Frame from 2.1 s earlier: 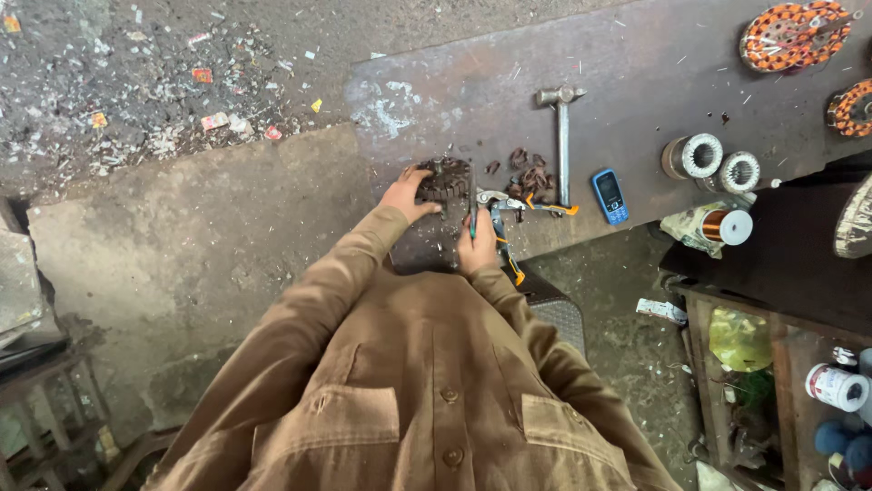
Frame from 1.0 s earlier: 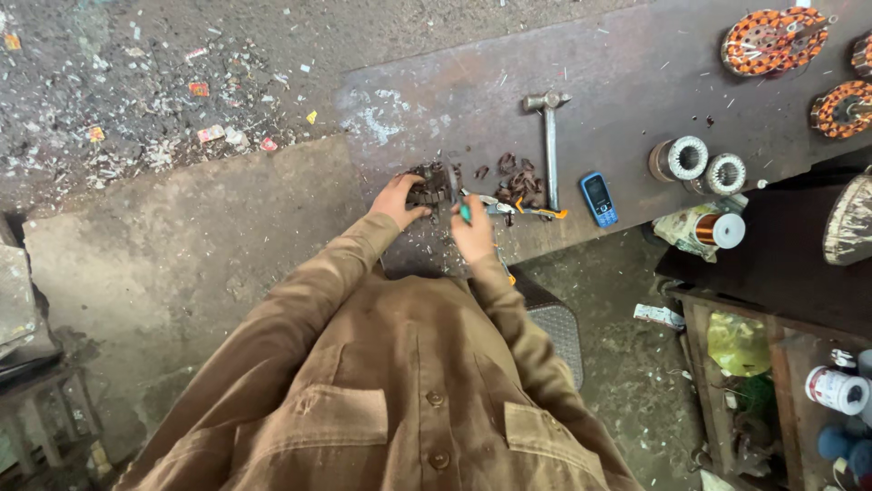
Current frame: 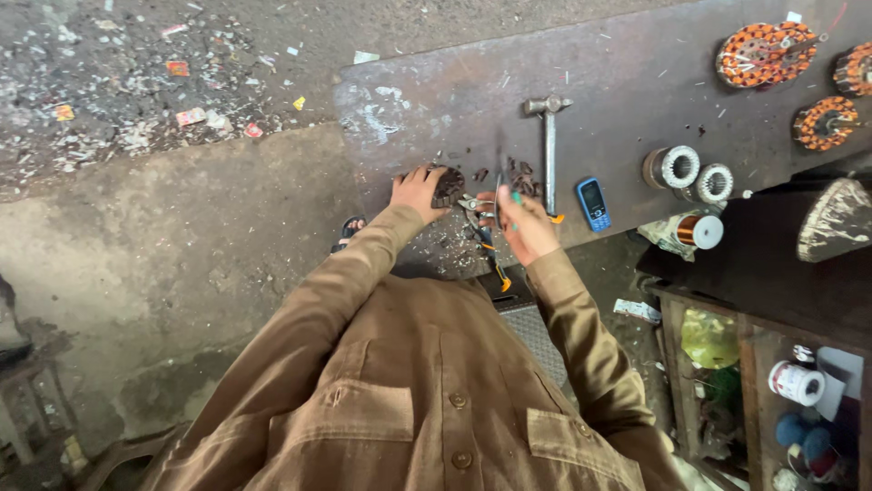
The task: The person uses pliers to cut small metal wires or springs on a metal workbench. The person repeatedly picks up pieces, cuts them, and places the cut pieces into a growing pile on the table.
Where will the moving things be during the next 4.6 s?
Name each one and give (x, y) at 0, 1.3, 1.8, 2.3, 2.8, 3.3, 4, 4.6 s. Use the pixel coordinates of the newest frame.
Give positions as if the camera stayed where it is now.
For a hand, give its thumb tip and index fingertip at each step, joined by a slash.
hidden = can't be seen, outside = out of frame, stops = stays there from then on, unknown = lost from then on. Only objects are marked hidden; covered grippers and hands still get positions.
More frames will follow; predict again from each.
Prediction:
green-handled long-nose pliers: (505, 184) (485, 215) (471, 220) (468, 228) (469, 225) (455, 222) (440, 213) (499, 208)
left hand: (447, 214)/(444, 168) (444, 213)/(447, 172) (439, 215)/(443, 173) (434, 215)/(442, 172) (435, 216)/(441, 175) (431, 208)/(440, 169) (423, 213)/(436, 172) (425, 217)/(438, 172)
right hand: (502, 198)/(493, 208) (487, 226)/(487, 228) (469, 242)/(476, 230) (470, 230)/(465, 235) (464, 241)/(469, 239) (447, 228)/(455, 232) (440, 217)/(450, 224) (500, 180)/(494, 191)

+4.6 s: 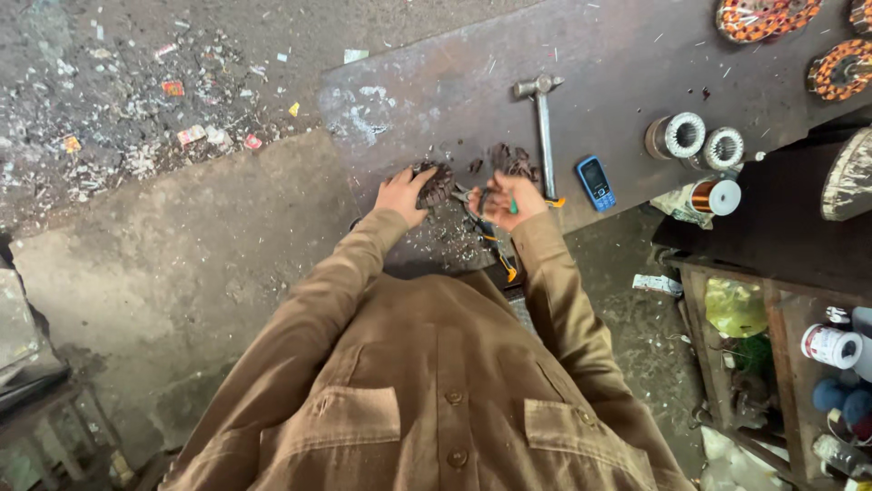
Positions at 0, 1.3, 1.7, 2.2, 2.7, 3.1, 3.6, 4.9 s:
green-handled long-nose pliers: (499, 194) (474, 191) (468, 191) (456, 222) (462, 207) (456, 216) (450, 213) (447, 209)
right hand: (497, 165)/(492, 177) (496, 188)/(482, 195) (476, 199)/(474, 204) (459, 231)/(463, 222) (472, 241)/(472, 215) (444, 229)/(446, 223) (451, 242)/(459, 218) (443, 212)/(449, 224)

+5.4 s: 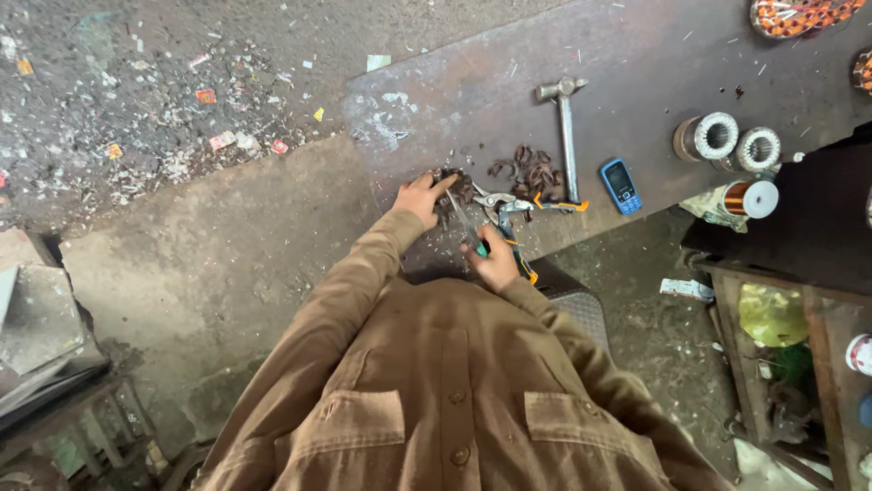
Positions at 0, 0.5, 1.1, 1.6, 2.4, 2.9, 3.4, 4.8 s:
green-handled long-nose pliers: (469, 228) (488, 206) (465, 227) (475, 221) (515, 202) (473, 208) (469, 215) (436, 185)
left hand: (433, 217)/(455, 178) (430, 222)/(435, 180) (443, 215)/(426, 161) (449, 222)/(437, 166) (455, 221)/(434, 171) (454, 213)/(433, 169) (449, 218)/(437, 179) (437, 195)/(428, 175)
right hand: (464, 249)/(478, 242) (508, 190)/(492, 203) (453, 220)/(470, 227) (463, 216)/(477, 215) (497, 205)/(516, 211) (476, 223)/(489, 220) (471, 234)/(480, 228) (443, 205)/(454, 208)

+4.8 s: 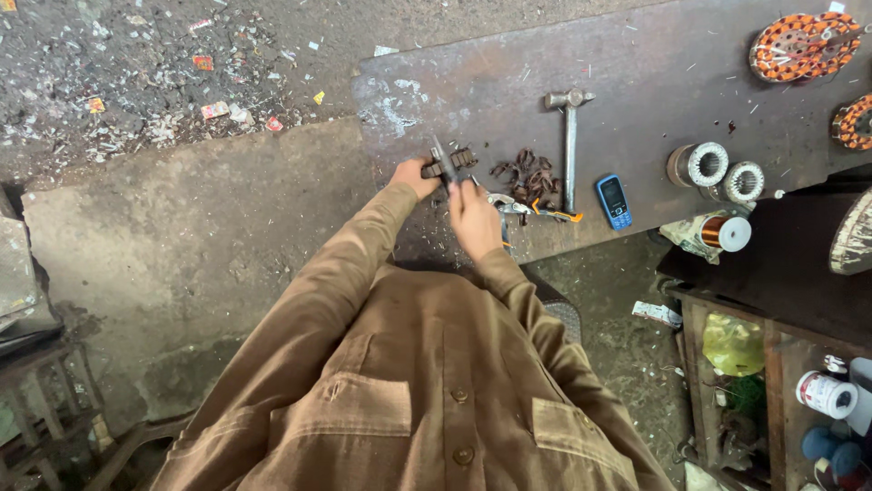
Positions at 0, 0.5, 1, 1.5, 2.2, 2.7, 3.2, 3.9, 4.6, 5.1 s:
dark round motor stator with burnt windings: (448, 164) (447, 170) (448, 163) (449, 171) (451, 186) (445, 187) (442, 186) (453, 189) stops
green-handled long-nose pliers: (448, 169) (481, 186) (519, 168) (461, 177) (493, 192) (476, 197) (467, 197) (506, 199) (501, 193) (497, 193)
left hand: (440, 183)/(432, 162) (436, 184)/(432, 162) (434, 182)/(430, 159) (436, 183)/(434, 159) (431, 204)/(435, 171) (429, 206)/(433, 170) (429, 207)/(432, 171) (441, 208)/(435, 167) stops
right hand: (454, 190)/(463, 195) (483, 172)/(492, 183) (511, 180)/(508, 192) (466, 190)/(465, 186) (485, 199)/(482, 209) (476, 209)/(478, 219) (463, 213)/(469, 222) (509, 205)/(517, 213) (503, 193)/(518, 204) (500, 191)/(514, 204)

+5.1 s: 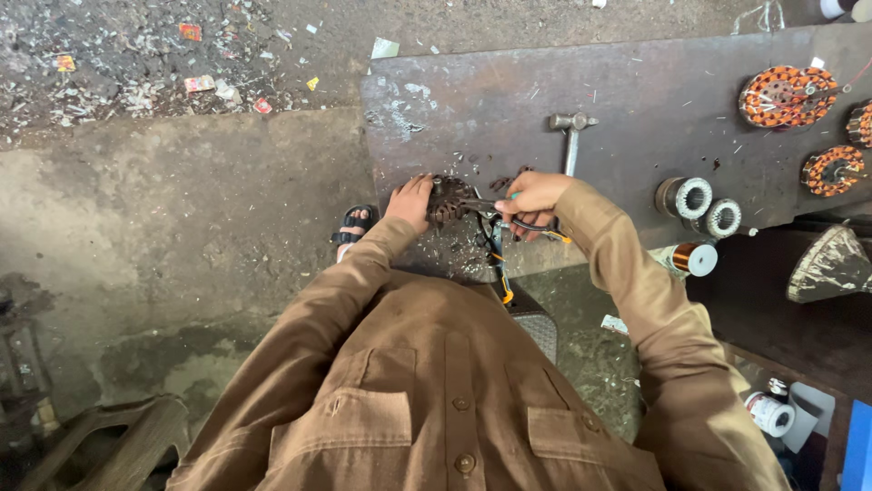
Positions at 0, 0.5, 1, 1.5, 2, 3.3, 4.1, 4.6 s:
green-handled long-nose pliers: (496, 207) (483, 218) (472, 247) (480, 223) (472, 229) (471, 201) (462, 215) (467, 208)
right hand: (499, 206)/(511, 221) (480, 226)/(485, 236) (465, 259)/(468, 256) (480, 231)/(487, 234) (470, 241)/(476, 246) (464, 197)/(476, 207) (465, 206)/(479, 230) (473, 227)/(484, 233)

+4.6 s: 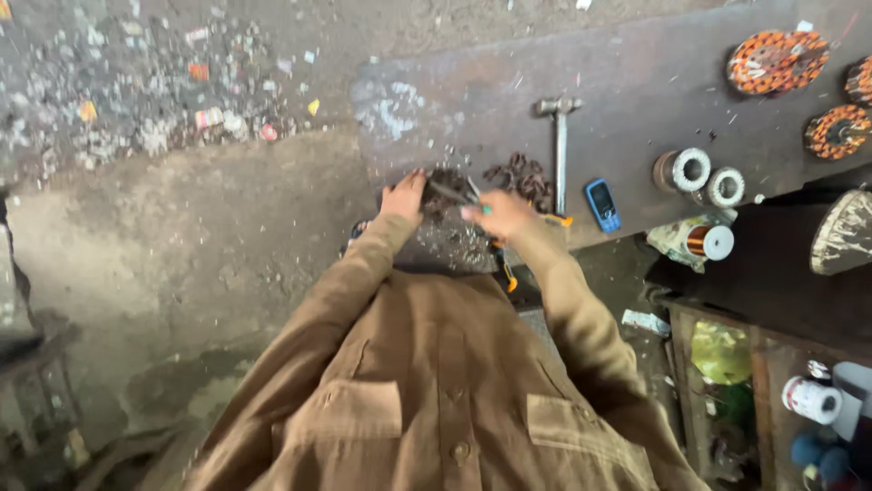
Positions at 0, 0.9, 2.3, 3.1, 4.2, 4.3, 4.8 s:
green-handled long-nose pliers: (463, 200) (483, 199) (470, 214) (502, 220) (487, 199) (484, 201) (467, 214)
left hand: (420, 215)/(424, 174) (440, 215)/(423, 165) (436, 207)/(428, 170) (438, 215)/(424, 172) (443, 224)/(446, 188) stops
right hand: (471, 218)/(484, 223) (498, 213)/(504, 206) (479, 218)/(489, 239) (496, 232)/(503, 239) (489, 204)/(501, 222) (489, 202)/(502, 219) (469, 225)/(479, 235)

